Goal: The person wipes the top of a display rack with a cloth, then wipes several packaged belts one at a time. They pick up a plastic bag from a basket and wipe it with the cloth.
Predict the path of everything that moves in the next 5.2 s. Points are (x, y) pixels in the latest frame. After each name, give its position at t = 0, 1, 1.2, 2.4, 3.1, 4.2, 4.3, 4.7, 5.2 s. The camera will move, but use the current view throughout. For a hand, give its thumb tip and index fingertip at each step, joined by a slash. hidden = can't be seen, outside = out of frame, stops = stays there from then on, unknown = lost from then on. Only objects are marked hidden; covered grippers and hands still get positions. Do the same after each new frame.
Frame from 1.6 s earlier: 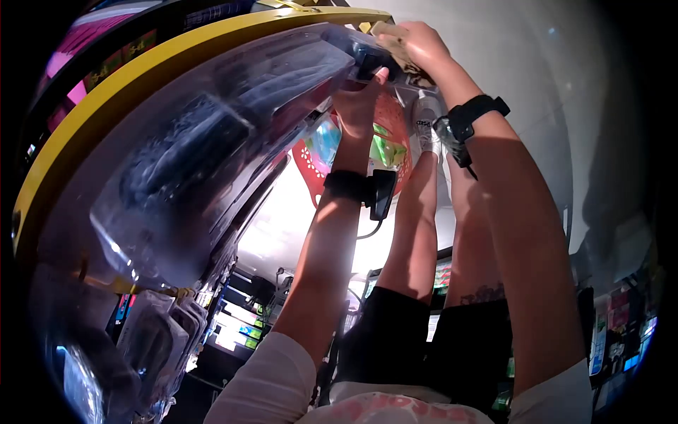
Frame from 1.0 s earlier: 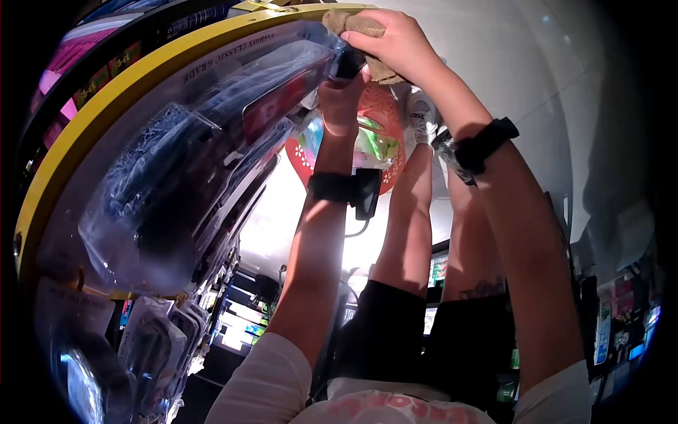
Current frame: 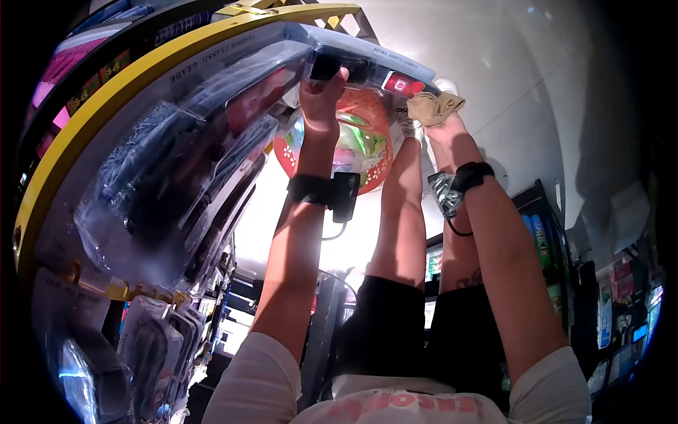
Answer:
tan cleaning cloth: (434, 107) (383, 56) (431, 80) (388, 101) (412, 140) (286, 101) (286, 98) (279, 102) (355, 87)
black belt in clear package: (366, 68) (368, 55) (367, 55) (315, 79) hidden hidden hidden hidden hidden
black belt in clear package: hidden hidden hidden hidden (307, 78) (319, 77) (319, 76) (295, 66) (309, 97)
left hand: (346, 70)/(332, 58) (356, 54)/(342, 45) (355, 54)/(337, 45) (313, 112)/(321, 105) (321, 82)/(296, 77) (310, 97)/(307, 82) (307, 99)/(305, 84) (299, 97)/(303, 80) (325, 102)/(303, 87)
right hand: (440, 89)/(425, 84) (389, 52)/(407, 46) (436, 64)/(447, 74) (391, 77)/(375, 85) (413, 124)/(400, 123) (290, 108)/(282, 97) (287, 105)/(284, 94) (284, 101)/(284, 84) (347, 68)/(348, 75)

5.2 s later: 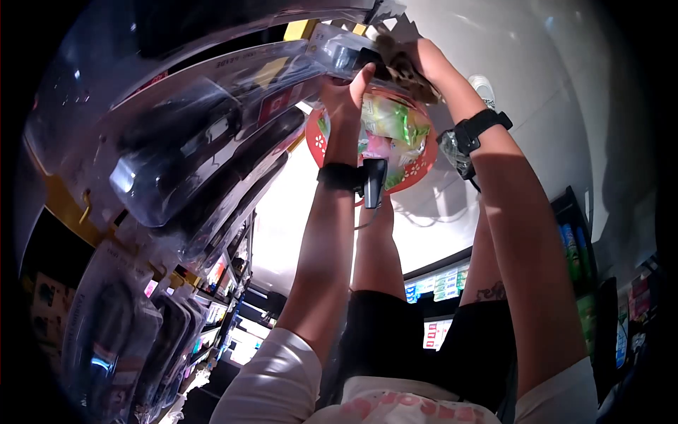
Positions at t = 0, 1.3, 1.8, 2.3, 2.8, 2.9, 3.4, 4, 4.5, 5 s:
tan cleaning cloth: (400, 64) (339, 59) (453, 98) (470, 103) (398, 82) (390, 81) (394, 94) (381, 94) (310, 98) (386, 99)
black belt in clear package: (358, 56) hidden (390, 68) (403, 64) (394, 55) (393, 52) (384, 57) (342, 53) hidden hidden
left hand: (375, 63)/(350, 51) (334, 66)/(339, 55) (362, 62)/(346, 50) (366, 57)/(361, 58) (370, 56)/(362, 57) (368, 53)/(361, 54) (372, 59)/(357, 50) (346, 109)/(335, 98) (338, 87)/(313, 73) (344, 85)/(322, 81)
right hand: (392, 43)/(393, 52) (341, 41)/(339, 31) (452, 80)/(454, 85) (487, 89)/(474, 82) (412, 69)/(396, 63) (407, 67)/(389, 63) (406, 71)/(385, 66) (380, 76)/(364, 76) (314, 111)/(315, 92) (393, 107)/(391, 87)

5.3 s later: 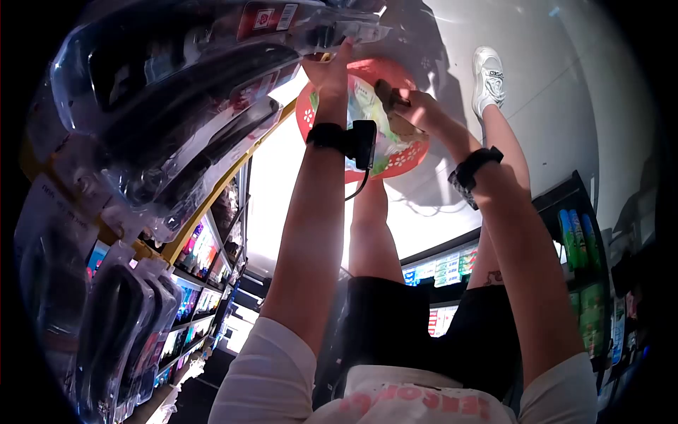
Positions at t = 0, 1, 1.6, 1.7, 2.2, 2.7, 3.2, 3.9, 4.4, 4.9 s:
tan cleaning cloth: (394, 108) (369, 55) (437, 97) (445, 95) (368, 70) (350, 62) (370, 63) (432, 84) (421, 72) (342, 110)
black belt in clear package: (341, 35) (330, 43) (366, 57) (371, 53) (380, 38) hidden hidden hidden hidden hidden
black belt in clear package: hidden hidden hidden hidden hidden (319, 40) (331, 39) (367, 39) (359, 43) hidden
left hand: (349, 35)/(320, 30) (344, 55)/(330, 45) (347, 54)/(339, 48) (349, 50)/(337, 42) (354, 39)/(339, 35) (304, 56)/(308, 42) (303, 52)/(314, 46) (297, 49)/(317, 41) (298, 52)/(312, 48) (323, 97)/(342, 92)
right hand: (392, 103)/(394, 94) (361, 25)/(364, 34) (446, 72)/(431, 78) (448, 74)/(431, 77) (374, 54)/(365, 53) (359, 56)/(356, 37) (371, 67)/(365, 49) (431, 65)/(430, 55) (423, 54)/(414, 46) (343, 119)/(340, 90)

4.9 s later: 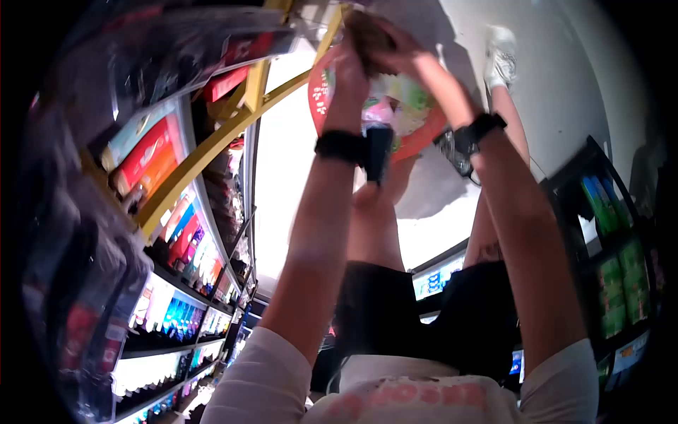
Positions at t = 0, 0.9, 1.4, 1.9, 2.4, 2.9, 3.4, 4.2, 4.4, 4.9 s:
tan cleaning cloth: (368, 40) (432, 174) (442, 177) (461, 269) outside hidden hidden hidden hidden hidden
plastic bag with blue bath sponge: hidden (354, 77) (383, 158) (405, 242) outside hidden hidden hidden hidden hidden
left hand: (344, 31)/(363, 30) (356, 94)/(349, 78) (355, 163)/(358, 146) (372, 239)/(375, 234) unknown
right hand: (370, 47)/(363, 23) (435, 172)/(426, 156) (432, 199)/(442, 164) (463, 268)/(484, 246) unknown

